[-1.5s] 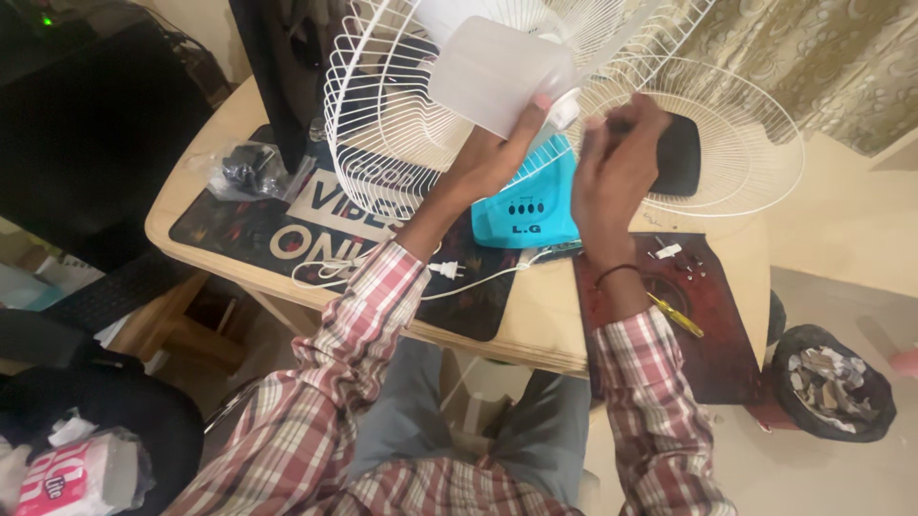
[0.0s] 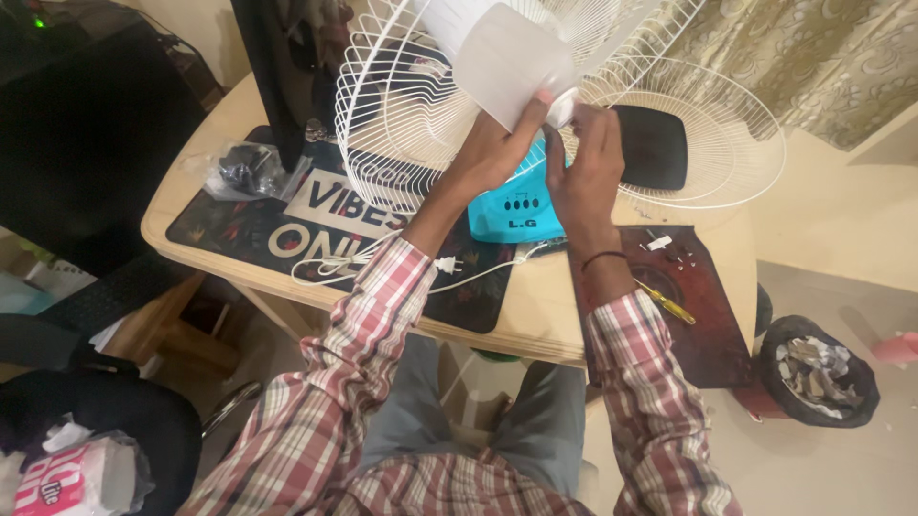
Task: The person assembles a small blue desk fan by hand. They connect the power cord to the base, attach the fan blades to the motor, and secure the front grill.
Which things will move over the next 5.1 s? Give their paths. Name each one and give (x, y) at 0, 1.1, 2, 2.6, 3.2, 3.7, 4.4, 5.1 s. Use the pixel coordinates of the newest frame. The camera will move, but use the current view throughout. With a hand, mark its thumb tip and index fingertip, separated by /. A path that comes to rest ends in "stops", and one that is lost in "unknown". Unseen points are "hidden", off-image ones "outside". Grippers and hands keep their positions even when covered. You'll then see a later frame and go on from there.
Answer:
translucent three-blade fan propeller: (525, 80) (534, 80) (529, 80) (529, 79) (523, 84) (517, 88) (508, 94) (524, 88)
round white blade cap nut: (564, 109) (570, 114) (568, 112) (582, 151) (667, 218) (728, 257) (702, 239) (701, 249)
left hand: (541, 99)/(544, 97) (548, 101)/(550, 91) (521, 101)/(531, 81) (526, 103)/(527, 76) (533, 102)/(529, 80) (567, 124)/(556, 88) (548, 122)/(544, 85) (531, 135)/(533, 90)
right hand: (554, 127)/(570, 112) (563, 127)/(571, 135) (552, 120)/(578, 94) (577, 140)/(587, 125) (639, 224)/(681, 196) (702, 256)/(742, 247) (680, 250)/(724, 233) (618, 170)/(668, 121)

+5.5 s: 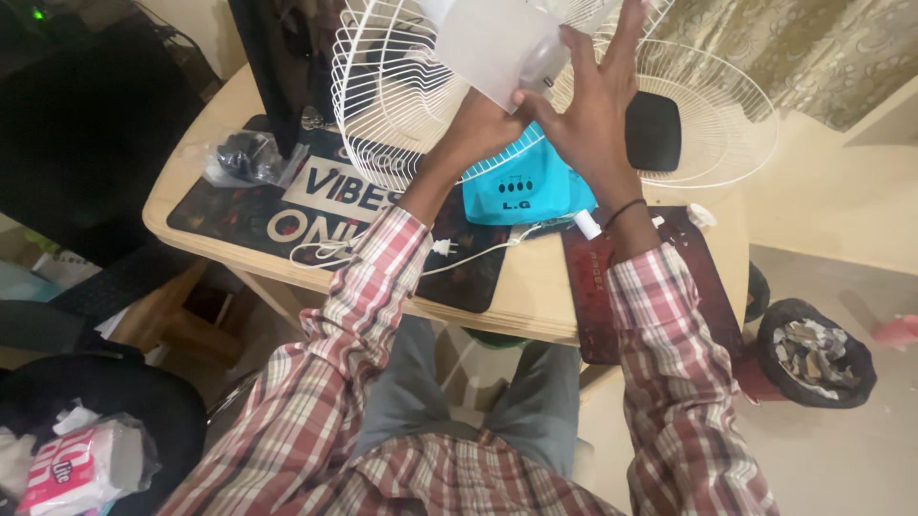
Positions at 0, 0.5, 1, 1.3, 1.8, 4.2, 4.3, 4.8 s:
blue desk fan with white rear grill: (522, 140) (522, 140) (522, 140) (522, 140) (503, 105) hidden hidden hidden
translucent three-blade fan propeller: (519, 54) (529, 47) (542, 32) (544, 37) (553, 49) (690, 240) (677, 244) (652, 251)
left hand: (537, 100)/(535, 62) (521, 110)/(499, 75) (455, 57)/(429, 11) (457, 34)/outside outside unknown
right hand: (518, 100)/(563, 34) (524, 84)/(566, 52) (530, 84)/(574, 56) (532, 92)/(578, 54) (565, 75)/(581, 52) (715, 239)/(713, 240) (704, 243)/(703, 244) (667, 244)/(678, 250)

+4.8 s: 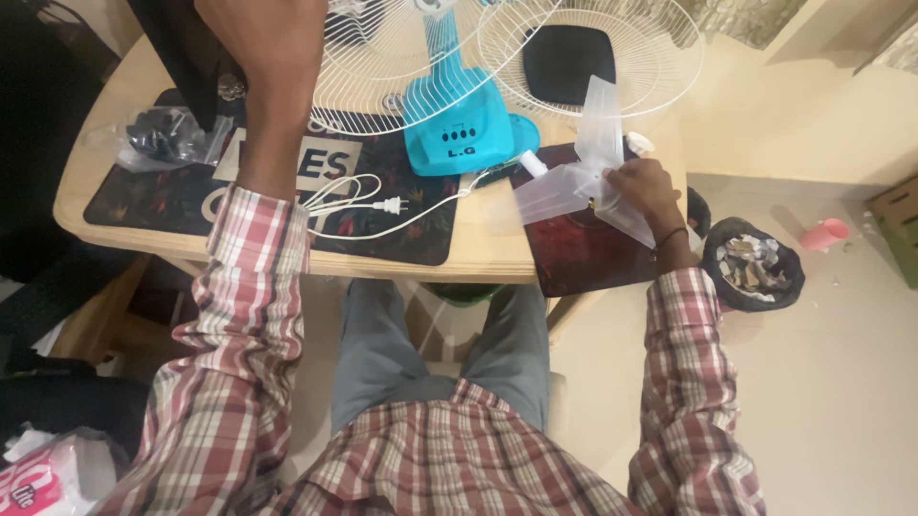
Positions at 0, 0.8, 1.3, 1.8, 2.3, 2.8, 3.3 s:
blue desk fan with white rear grill: hidden (424, 32) (421, 19) (425, 22) (438, 18) (445, 21) (431, 7)
translucent three-blade fan propeller: (594, 181) (589, 170) (602, 149) stops
right hand: (608, 173)/(619, 177) (573, 140)/(623, 106) outside outside outside (495, 73)/(509, 37) (435, 64)/(455, 6)

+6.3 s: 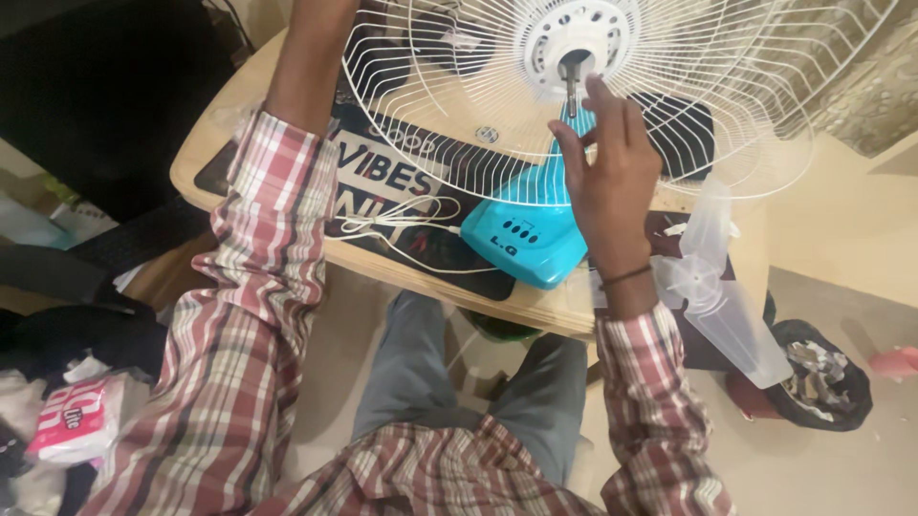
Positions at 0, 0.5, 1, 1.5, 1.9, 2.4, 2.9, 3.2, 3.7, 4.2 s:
blue desk fan with white rear grill: hidden hidden (558, 116) (561, 129) (563, 130) (565, 98) (570, 84) (571, 86) (571, 83) (579, 101)
right hand: (553, 123)/(588, 85) (564, 94)/(572, 72) (581, 87)/(587, 84) (588, 95)/(594, 99) (588, 109)/(595, 110) (581, 85)/(590, 76) (586, 38)/(595, 28) (588, 39)/(599, 29) (592, 38)/(600, 31) (605, 35)/(615, 38)

